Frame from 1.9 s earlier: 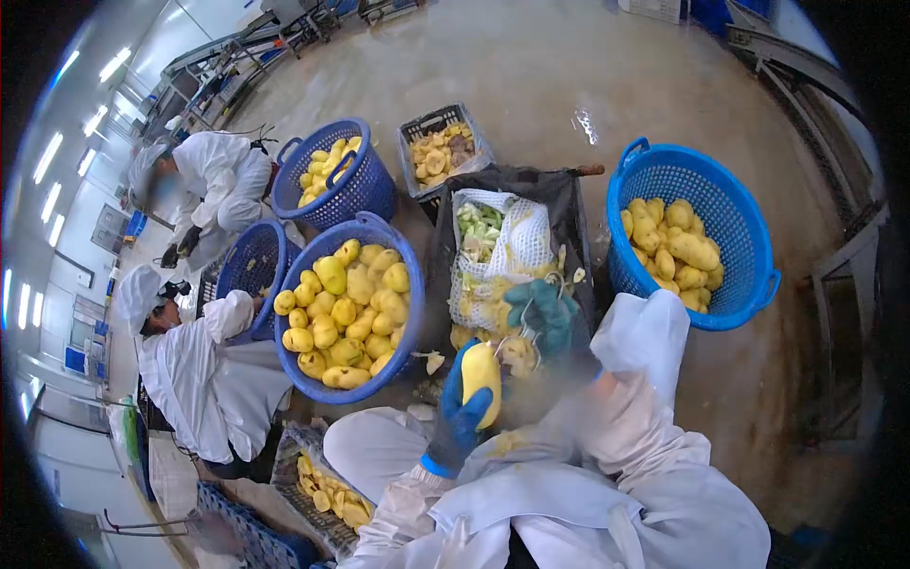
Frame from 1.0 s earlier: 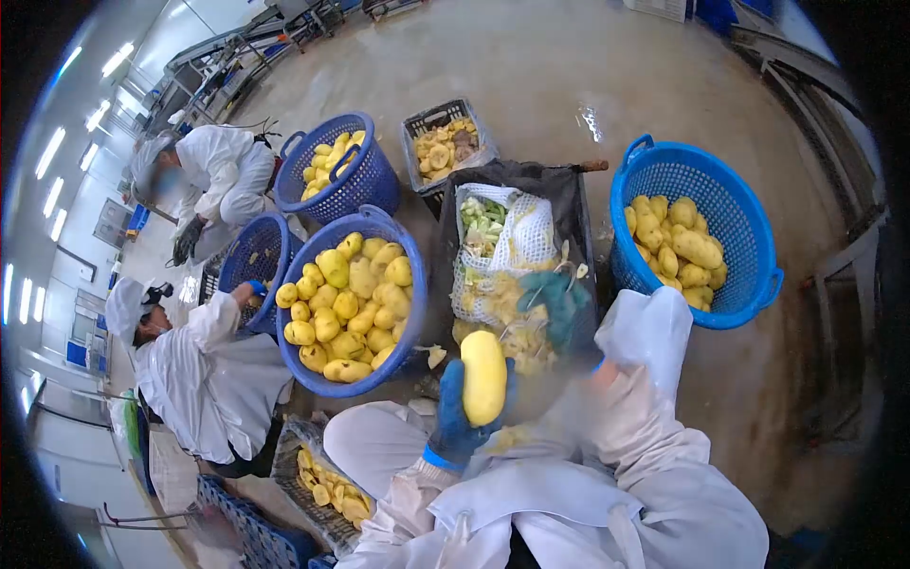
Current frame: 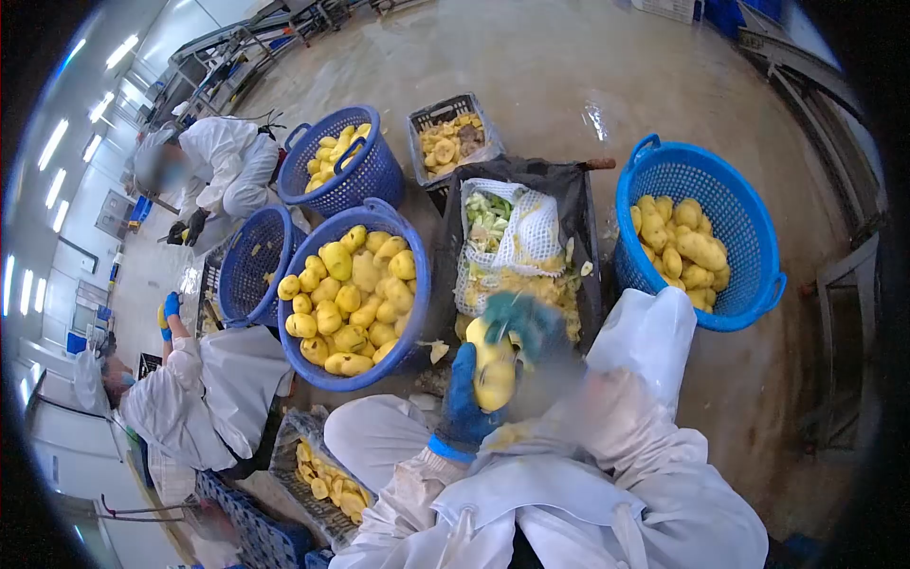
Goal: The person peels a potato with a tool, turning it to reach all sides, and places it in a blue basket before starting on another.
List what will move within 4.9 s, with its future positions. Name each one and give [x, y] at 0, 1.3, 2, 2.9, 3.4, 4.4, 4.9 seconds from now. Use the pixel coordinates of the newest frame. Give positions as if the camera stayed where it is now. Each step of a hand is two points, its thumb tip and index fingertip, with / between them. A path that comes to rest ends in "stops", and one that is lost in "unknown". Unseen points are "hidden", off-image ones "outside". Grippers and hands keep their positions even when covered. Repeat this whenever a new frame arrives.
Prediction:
long yellow potato: [492, 366] [497, 380] [480, 363] [272, 168] hidden hidden hidden
oval yellow potato: hidden hidden hidden hidden [357, 299] [524, 298] [475, 357]
metal peeler: [498, 356] [507, 352] [560, 276] [571, 297] [560, 294] [546, 316] [535, 330]
left hand: [501, 383]/[476, 349] [513, 391]/[494, 353] [449, 352]/[474, 337] [304, 208]/[323, 196] [369, 302]/[361, 295] [495, 304]/[495, 281] [450, 339]/[483, 326]
right hand: [511, 317]/[495, 311] [517, 307]/[505, 303] [566, 254]/[545, 260] [589, 251]/[574, 259] [574, 245]/[557, 257] [546, 291]/[524, 293] [528, 320]/[514, 299]

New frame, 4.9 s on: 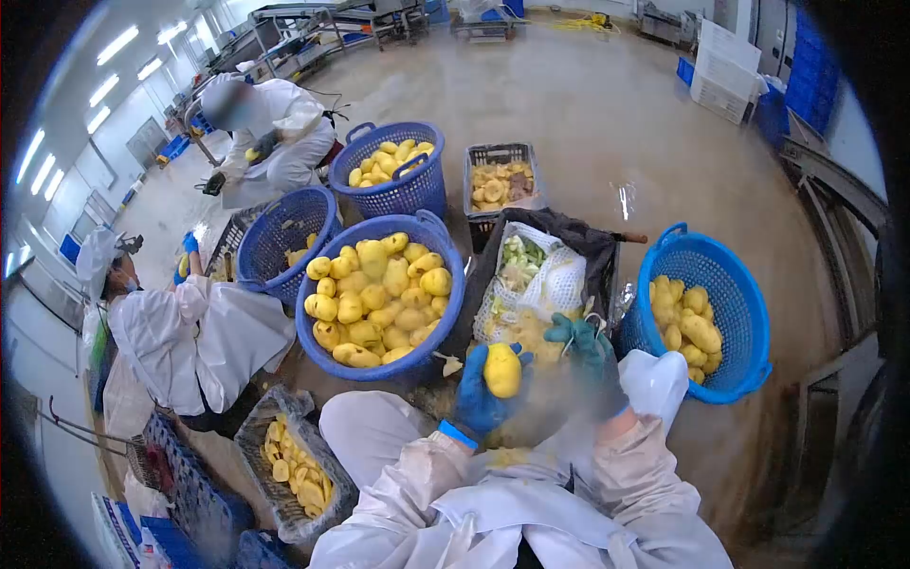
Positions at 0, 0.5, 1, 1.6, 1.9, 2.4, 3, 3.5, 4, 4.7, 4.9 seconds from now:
oval yellow potato: [502, 370] [508, 391] [521, 390] [523, 390] [519, 389] [516, 390] [510, 390] [517, 389] [524, 397] [514, 395] [514, 396]
metal peeler: [566, 354] [559, 341] [558, 349] [532, 377] [541, 364] [539, 363] [570, 339] [538, 367] [533, 377] [559, 354] [561, 350]
left hand: [485, 348]/[515, 345] [488, 367]/[516, 366] [515, 383]/[533, 366] [534, 405]/[509, 350] [530, 406]/[506, 351] [520, 403]/[504, 350] [492, 365]/[524, 368] [523, 398]/[520, 370] [515, 375]/[529, 363] [501, 374]/[511, 360] [509, 381]/[515, 366]
right hand: [564, 343]/[554, 325] [571, 306]/[556, 311] [580, 314]/[565, 321] [565, 324]/[553, 329] [555, 334]/[551, 336] [560, 323]/[546, 330] [578, 320]/[565, 321] [562, 340]/[547, 341] [563, 334]/[546, 339] [580, 320]/[562, 320] [591, 316]/[570, 316]

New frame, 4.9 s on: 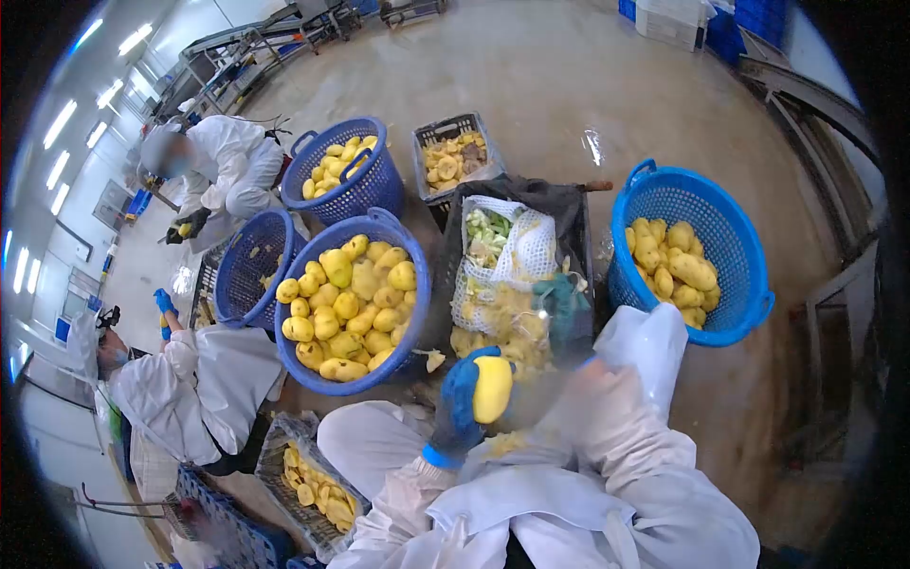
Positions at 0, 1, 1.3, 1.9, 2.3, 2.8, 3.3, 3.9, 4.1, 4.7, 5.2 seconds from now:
metal peeler: [536, 327] [538, 328] [533, 335] [533, 326] [495, 376] [509, 355] [522, 337] [503, 359] [517, 341] [493, 380] [530, 329]
left hand: [481, 374]/[488, 355] [509, 387]/[482, 354] [506, 390]/[481, 357] [491, 380]/[493, 352] [502, 389]/[486, 354] [509, 389]/[487, 351] [488, 367]/[475, 337] [494, 373]/[489, 340] [472, 373]/[468, 342] [493, 381]/[471, 351] [493, 382]/[475, 347]
right hand: [561, 284]/[539, 288] [546, 302]/[528, 306] [544, 303]/[527, 311] [540, 299]/[525, 304] [512, 340]/[498, 336] [524, 318]/[513, 322] [541, 293]/[523, 303] [529, 301]/[508, 314] [541, 291]/[518, 306] [507, 329]/[488, 338] [545, 299]/[521, 307]

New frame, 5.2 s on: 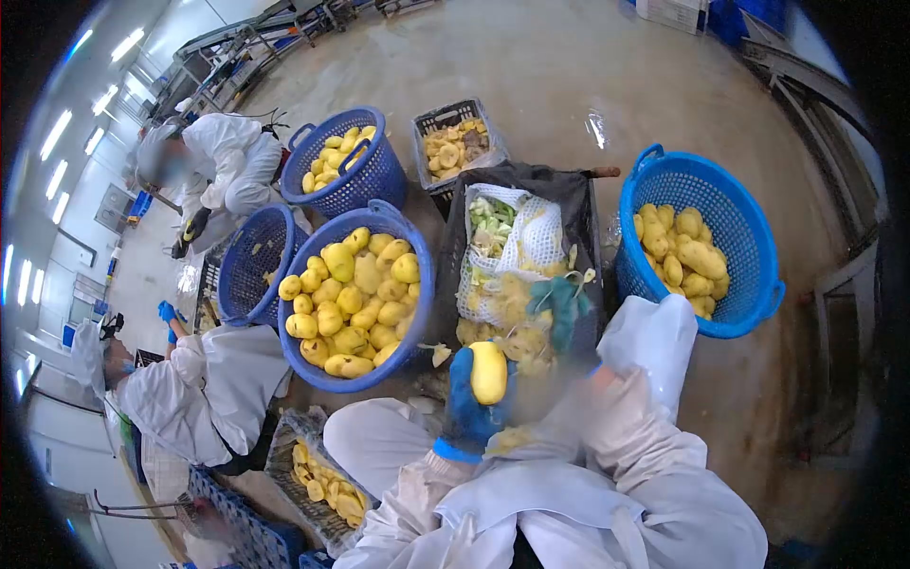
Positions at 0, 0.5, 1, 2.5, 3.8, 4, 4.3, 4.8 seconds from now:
metal peeler: [537, 324] [527, 327] [524, 342] [536, 324] stops
left hand: [499, 382]/[481, 344] [494, 371]/[499, 343] [483, 364]/[503, 347] [480, 375]/[504, 344] [507, 388]/[490, 365] [504, 384]/[488, 357] [494, 374]/[469, 339] [498, 387]/[462, 344]
right hand: [552, 293]/[528, 301] [544, 289]/[524, 296] [545, 287]/[523, 294] [549, 289]/[527, 292] [567, 294]/[549, 299] [562, 286]/[545, 289] stops

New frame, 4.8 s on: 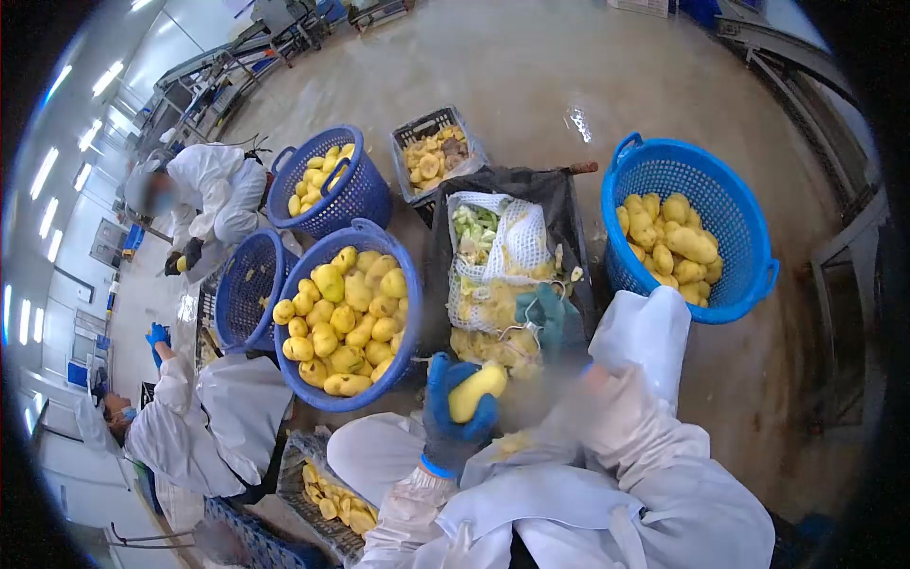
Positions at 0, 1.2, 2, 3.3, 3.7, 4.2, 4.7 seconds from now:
oval yellow potato: [478, 391] [481, 407] [271, 159] hidden hidden hidden hidden
large lumpy yellow potato: hidden hidden hidden [317, 330] [409, 337] [479, 389] [479, 402]
metal peeler: [523, 337] [485, 371] [558, 282] [545, 284] [536, 305] [481, 372] [507, 340]
left hand: [487, 397]/[445, 358] [495, 397]/[500, 384] [278, 224]/[278, 215] [336, 335]/[320, 320] [375, 331]/[410, 310] [462, 377]/[480, 359] [450, 387]/[481, 370]
right hand: [544, 288]/[525, 294] [498, 321]/[478, 331] [567, 236]/[559, 254] [544, 235]/[537, 255] [533, 287]/[520, 274] [471, 332]/[468, 331] [506, 310]/[496, 312]

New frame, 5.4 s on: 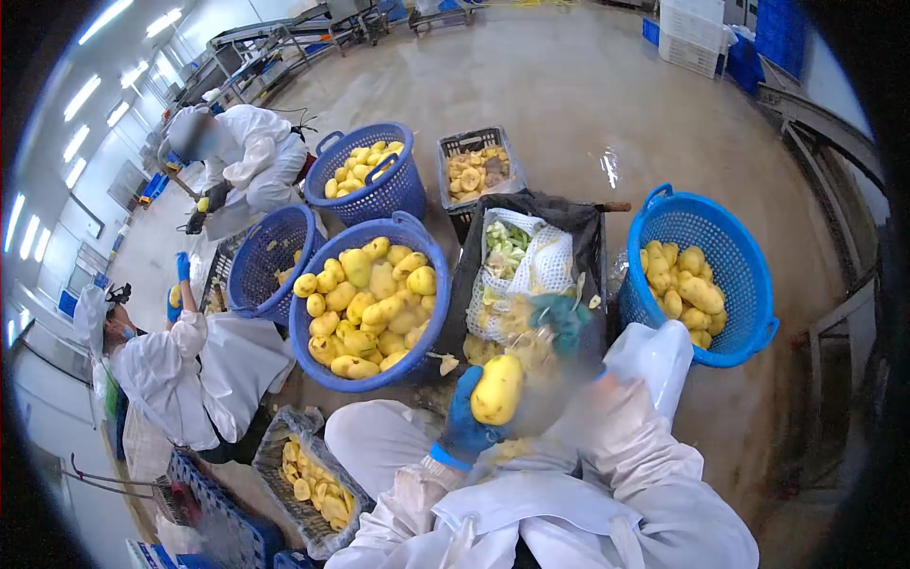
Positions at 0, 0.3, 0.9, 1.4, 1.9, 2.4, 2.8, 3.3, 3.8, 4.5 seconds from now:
large lumpy yellow potato: [498, 390] [499, 388] [491, 386] [494, 387] [498, 386] [509, 385] [507, 388] [509, 392] [504, 386] [497, 370]
metal peeler: [536, 341] [539, 332] [552, 309] [526, 336] [555, 318] [536, 345] [539, 343] [536, 336] [530, 356] [551, 339]
left hand: [475, 377]/[499, 368] [485, 385]/[503, 366] [463, 371]/[500, 365] [476, 378]/[503, 367] [476, 378]/[505, 362] [525, 411]/[504, 355] [523, 412]/[496, 353] [524, 410]/[494, 351] [478, 376]/[507, 367] [480, 365]/[497, 353]
right hand: [540, 319]/[524, 318] [561, 302]/[544, 301] [558, 291]/[551, 289] [550, 302]/[535, 302] [570, 291]/[555, 288] [549, 302]/[534, 309] [551, 309]/[540, 313] [548, 295]/[536, 299] [541, 329]/[526, 330] [569, 310]/[553, 314]

